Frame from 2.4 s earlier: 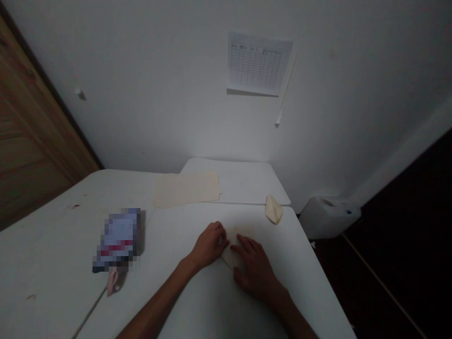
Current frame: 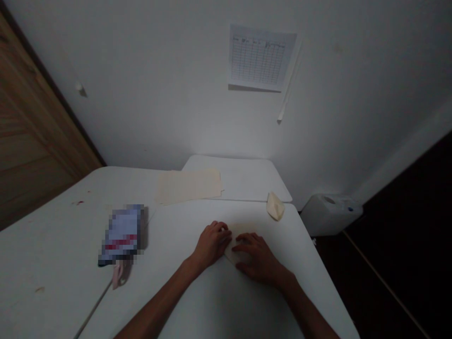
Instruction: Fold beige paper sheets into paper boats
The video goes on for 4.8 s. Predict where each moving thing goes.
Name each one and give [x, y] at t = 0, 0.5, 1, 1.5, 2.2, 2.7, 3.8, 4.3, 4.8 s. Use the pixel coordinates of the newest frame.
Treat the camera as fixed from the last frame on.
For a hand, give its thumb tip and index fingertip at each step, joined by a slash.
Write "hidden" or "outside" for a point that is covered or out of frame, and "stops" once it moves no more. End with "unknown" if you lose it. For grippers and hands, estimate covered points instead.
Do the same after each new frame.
left hand: [229, 238]/[232, 238] [229, 238]/[232, 239] [229, 237]/[232, 239] [229, 238]/[233, 238] [228, 238]/[231, 238] [228, 238]/[232, 238] [222, 250]/[231, 246] [225, 271]/[235, 268] [216, 258]/[224, 255]
right hand: [240, 268]/[232, 252] [236, 264]/[232, 253] [237, 265]/[232, 251] [237, 265]/[231, 241] stops

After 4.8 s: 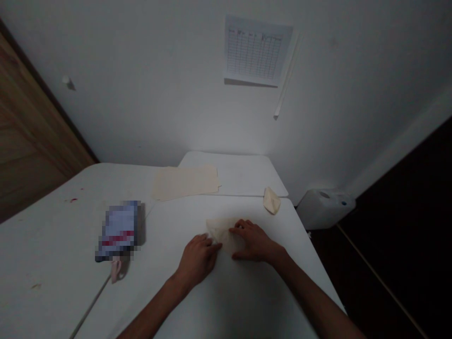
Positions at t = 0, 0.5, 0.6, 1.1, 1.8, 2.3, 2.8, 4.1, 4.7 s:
left hand: [214, 251]/[223, 249] [202, 238]/[209, 234] [202, 237]/[208, 234] [204, 243]/[210, 236] [220, 267]/[232, 258] [215, 256]/[224, 249] [201, 239]/[205, 233] [229, 251]/[236, 249] [235, 257]/[232, 255]
right hand: [235, 261]/[229, 231] [235, 261]/[229, 231] [235, 261]/[229, 231] [235, 262]/[229, 231] [233, 260]/[229, 231] [235, 261]/[229, 231] [235, 261]/[229, 231] [253, 237]/[253, 222] [259, 248]/[250, 232]

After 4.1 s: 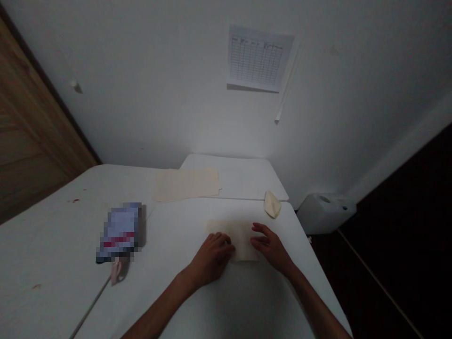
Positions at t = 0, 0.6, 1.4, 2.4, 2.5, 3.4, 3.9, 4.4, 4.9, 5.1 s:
left hand: [229, 255]/[236, 253] [235, 261]/[232, 259] stops
right hand: [253, 241]/[253, 225] [259, 252]/[250, 236] [250, 265]/[242, 247] [240, 247]/[235, 238] [238, 246]/[234, 235] [236, 243]/[233, 230] [236, 238]/[233, 228] stops

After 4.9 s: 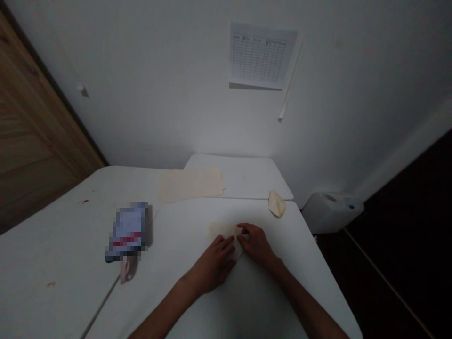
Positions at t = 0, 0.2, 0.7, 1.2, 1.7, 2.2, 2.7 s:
right hand: [241, 237]/[237, 227] [241, 237]/[237, 227] [241, 236]/[238, 228] [249, 269]/[234, 264] [251, 258]/[242, 252] [261, 241]/[256, 234] [246, 263]/[238, 259]

